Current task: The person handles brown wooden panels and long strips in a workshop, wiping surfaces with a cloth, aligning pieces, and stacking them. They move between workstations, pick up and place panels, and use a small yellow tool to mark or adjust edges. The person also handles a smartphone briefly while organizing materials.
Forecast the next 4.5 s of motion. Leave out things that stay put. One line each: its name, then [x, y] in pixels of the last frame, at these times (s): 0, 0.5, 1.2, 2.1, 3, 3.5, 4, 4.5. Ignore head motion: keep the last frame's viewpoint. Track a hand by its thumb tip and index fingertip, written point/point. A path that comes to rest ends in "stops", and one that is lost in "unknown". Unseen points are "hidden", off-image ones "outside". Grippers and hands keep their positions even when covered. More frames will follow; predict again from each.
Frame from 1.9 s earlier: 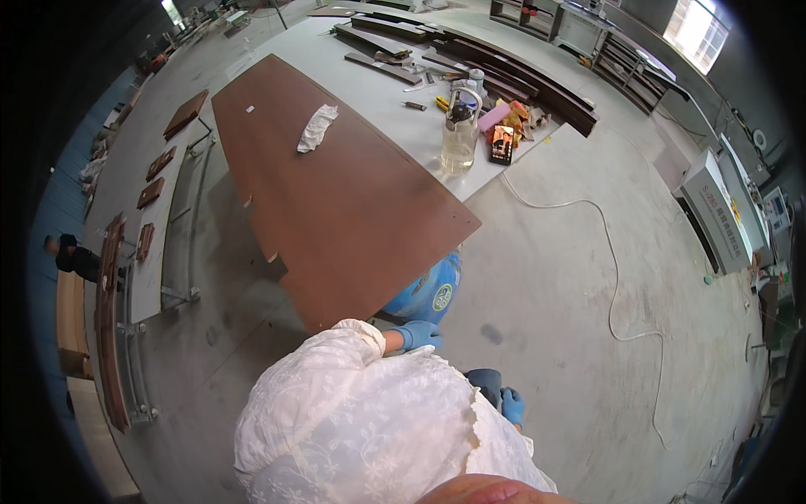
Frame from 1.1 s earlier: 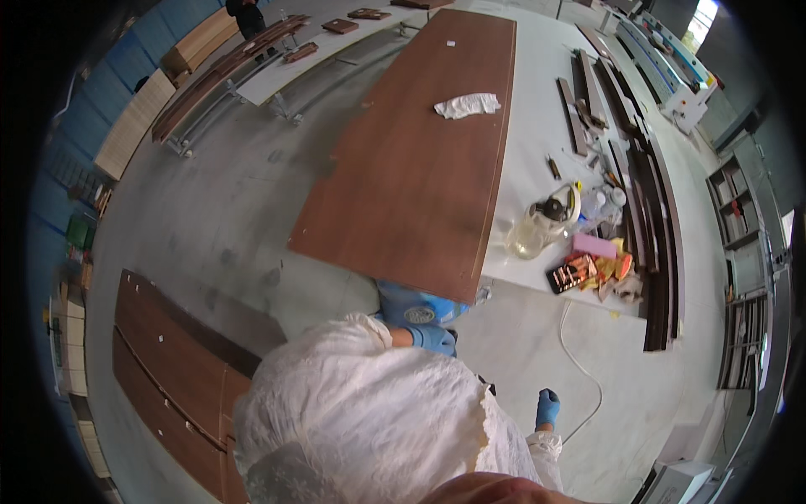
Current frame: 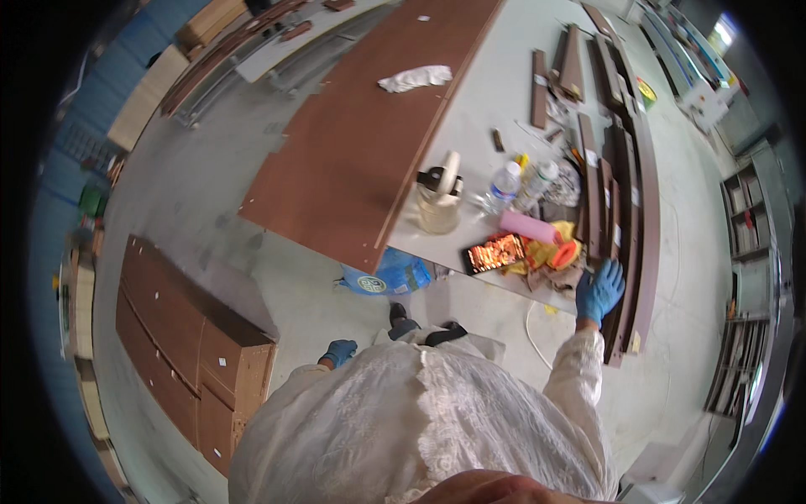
brown wooden strip with a label near its end: [615, 252] [615, 225] [613, 223] [570, 148] [204, 389] [190, 356] [263, 343] [478, 300]
left hand: [355, 344]/[356, 347] [368, 339]/[370, 335] [368, 344]/[371, 341] [407, 298]/[411, 278] [205, 393]/[208, 381] [206, 365]/[208, 355] [271, 344]/[277, 327] [479, 309]/[479, 294]
right hand: [590, 273]/[609, 258] [589, 256]/[611, 249] [604, 254]/[612, 250] [601, 252]/[597, 228] [248, 382]/[244, 377] [220, 382]/[223, 361] [374, 341]/[385, 331] [588, 261]/[601, 258]

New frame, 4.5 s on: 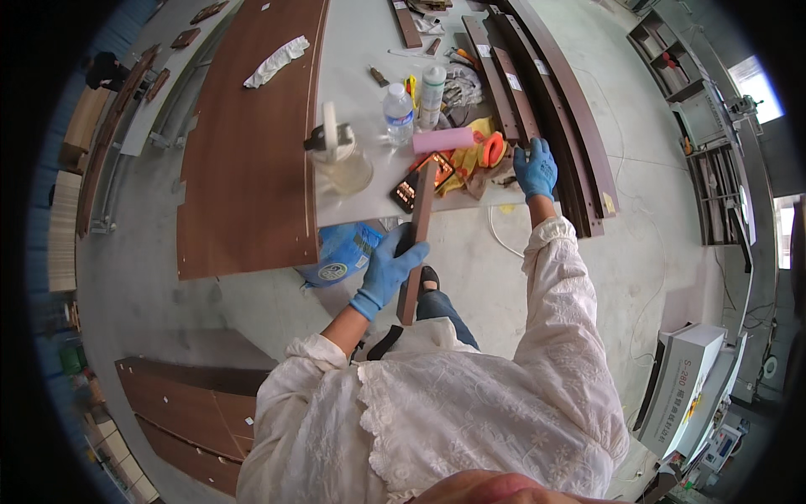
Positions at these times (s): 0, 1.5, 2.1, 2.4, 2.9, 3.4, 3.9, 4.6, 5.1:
brown wooden strip with a label near its end: [418, 239] hidden hidden [491, 112] [488, 109] hidden hidden hidden hidden
short brown strip with drilled holes: [516, 93] [507, 88] [498, 78] [500, 75] [485, 71] hidden hidden hidden [488, 76]
small rectangular brown panel: hidden [514, 101] [511, 98] [514, 98] [535, 86] [557, 98] [380, 248] [365, 331] [446, 237]
left hand: [425, 247]/[420, 233] [484, 86]/[477, 107] [499, 107]/[481, 102] [491, 105]/[484, 103] [489, 98]/[476, 95] [579, 154]/[564, 99] [322, 315]/[311, 271] [327, 359]/[338, 349] [412, 246]/[420, 244]
right hand: [519, 149]/[531, 141] [505, 132]/[516, 124] [510, 125]/[531, 125] [513, 121]/[530, 126] [545, 105]/[559, 106] [608, 153]/[611, 144] [455, 186]/[437, 152] [383, 277]/[389, 266] [489, 134]/[512, 117]

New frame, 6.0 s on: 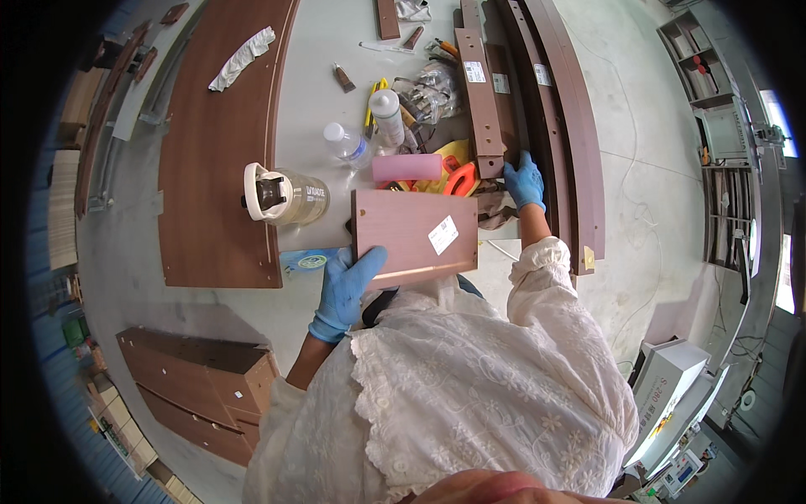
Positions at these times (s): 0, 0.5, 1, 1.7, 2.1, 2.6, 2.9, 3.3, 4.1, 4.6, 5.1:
short brown strip with drilled holes: [480, 96] [480, 96] [480, 96] [480, 96] [480, 96] hidden hidden hidden [510, 93] [560, 56] [235, 232]
small rectangular brown panel: [416, 236] [456, 146] [464, 95] [464, 87] [460, 89] [466, 85] stops
long plain brown strip with a white label: [505, 101] [506, 102] [533, 138] [530, 118] [544, 95] [454, 98] [454, 91] [439, 108] [439, 126] [410, 138] [225, 294]
left hand: [375, 259]/[383, 248] [439, 183]/[434, 164] [465, 119]/[475, 118] [469, 96]/[475, 96] [454, 107]/[462, 108] [489, 144]/[489, 143] [471, 154]/[466, 146] [462, 172]/[458, 156] [444, 216]/[453, 203] [424, 251]/[429, 200] [280, 369]/[275, 302]
right hand: [508, 168]/[523, 152] [505, 170]/[525, 149] [545, 167]/[535, 157] [540, 161]/[538, 155] [571, 176]/[542, 147] [497, 184]/[490, 170] [469, 147]/[495, 128] [486, 134]/[506, 114] [499, 111]/[525, 97] [578, 126]/[606, 104] [329, 329]/[326, 252]

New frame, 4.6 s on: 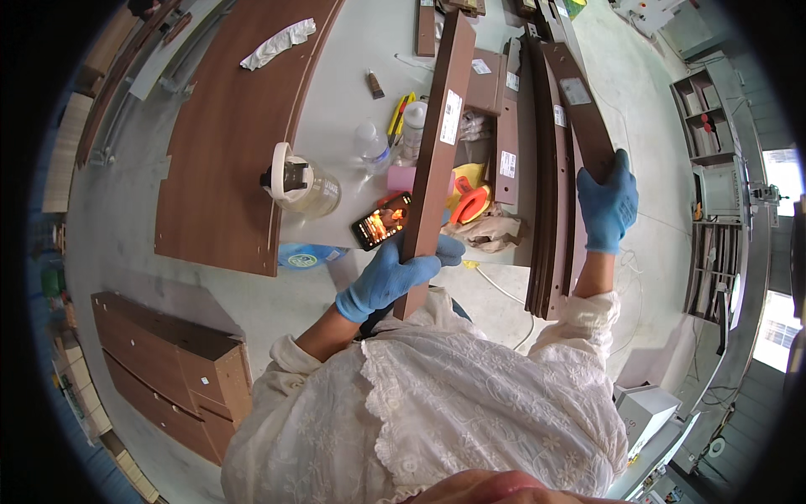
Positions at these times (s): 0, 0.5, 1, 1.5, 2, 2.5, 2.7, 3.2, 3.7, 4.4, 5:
short brown strip with drilled holes: [582, 107] [284, 184] [205, 402] [210, 424] [210, 413] [211, 397] [212, 396] [207, 390] [215, 384] [222, 385] [224, 384]
long plain brown strip with a white label: [438, 157] [228, 277] [203, 419] [219, 439] [290, 427] [290, 422] [289, 424] [240, 426] [228, 403] [232, 396] [224, 396]
left hand: [434, 263]/[443, 218] [276, 355]/[280, 288] [224, 420]/[223, 408] [226, 434]/[228, 428] [286, 423]/[291, 419] [291, 425]/[297, 422] [289, 427]/[294, 424] [246, 432]/[251, 428] [239, 414]/[243, 411] [253, 415]/[255, 409] [247, 413]/[248, 407]
right hand: [585, 171]/[613, 154] [333, 322]/[343, 248] [240, 421]/[232, 398] [221, 419]/[223, 419] [221, 413]/[221, 412] [222, 401]/[222, 401] [224, 400]/[224, 399] [219, 398]/[219, 396] [225, 392]/[227, 390] [232, 392]/[233, 389] [234, 391]/[234, 388]

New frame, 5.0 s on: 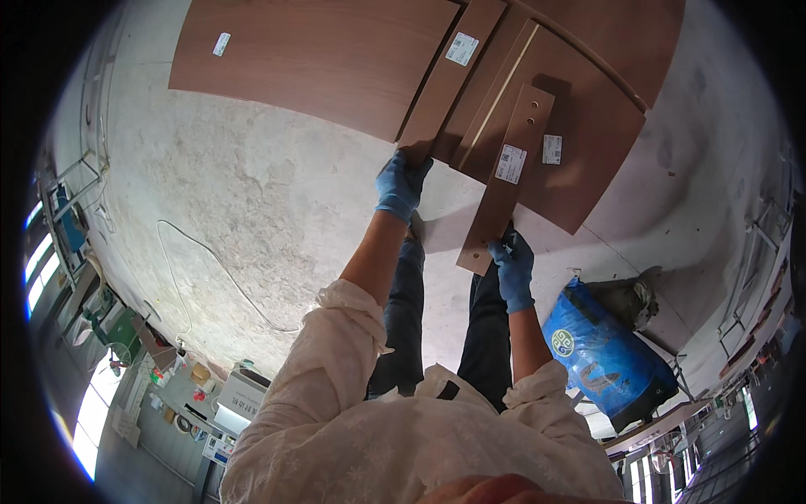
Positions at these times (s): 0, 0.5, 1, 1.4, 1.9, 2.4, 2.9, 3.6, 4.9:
short brown strip with drilled holes: [508, 178] [506, 180] [504, 183] [504, 176] [503, 114] [479, 80] [470, 75] [471, 80] [476, 82]
long plain brown strip with a white label: [447, 78] [448, 75] [449, 75] [446, 75] [449, 75] [408, 88] [330, 127] [333, 138] [330, 156]
left hand: [394, 150]/[405, 144] [398, 148]/[407, 145] [406, 155]/[410, 149] [403, 155]/[405, 149] [405, 152]/[409, 150] [351, 191]/[359, 176] [290, 269]/[297, 245] [295, 271]/[297, 247] [293, 279]/[297, 258]
right hand: [492, 243]/[494, 228] [490, 244]/[493, 236] [491, 249]/[492, 236] [490, 239]/[493, 236] [486, 177]/[488, 183] [464, 135]/[465, 140] [442, 113]/[457, 83] [442, 118]/[461, 90] [447, 117]/[467, 92]

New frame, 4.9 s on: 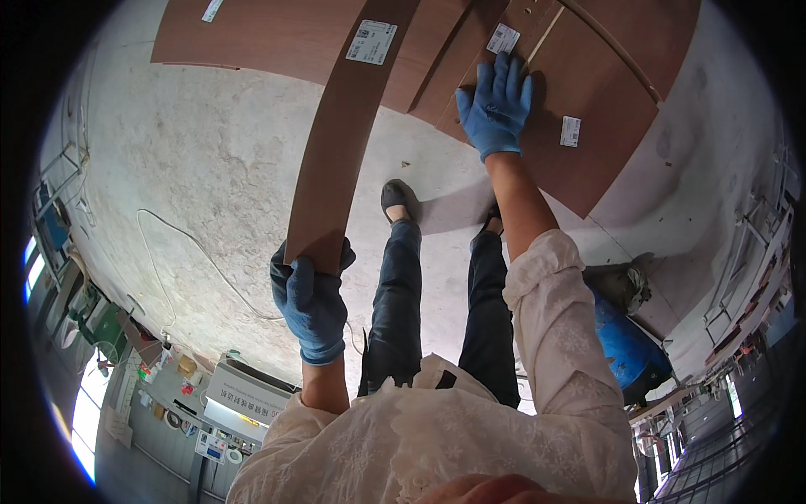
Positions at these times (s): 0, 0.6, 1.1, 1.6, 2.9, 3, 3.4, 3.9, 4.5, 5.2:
long plain brown strip with a white label: [343, 120] [340, 120] [340, 125] [338, 126] [312, 139] [314, 148] [315, 188] [232, 214] [223, 3] outside
left hand: [297, 265]/[299, 240] [296, 266]/[297, 237] [296, 266]/[295, 239] [296, 269]/[295, 240] [274, 322]/[277, 288] [280, 323]/[279, 292] [245, 338]/[249, 303] [118, 308]/[133, 273] [136, 39]/[141, 26] outside
right hand: [462, 89]/[486, 65] [451, 133]/[470, 93] [454, 137]/[466, 100] [453, 137]/[465, 102] [452, 131]/[469, 100] [453, 130]/[470, 99] [460, 142]/[490, 109] [537, 105]/[516, 89] outside/[384, 10] outside

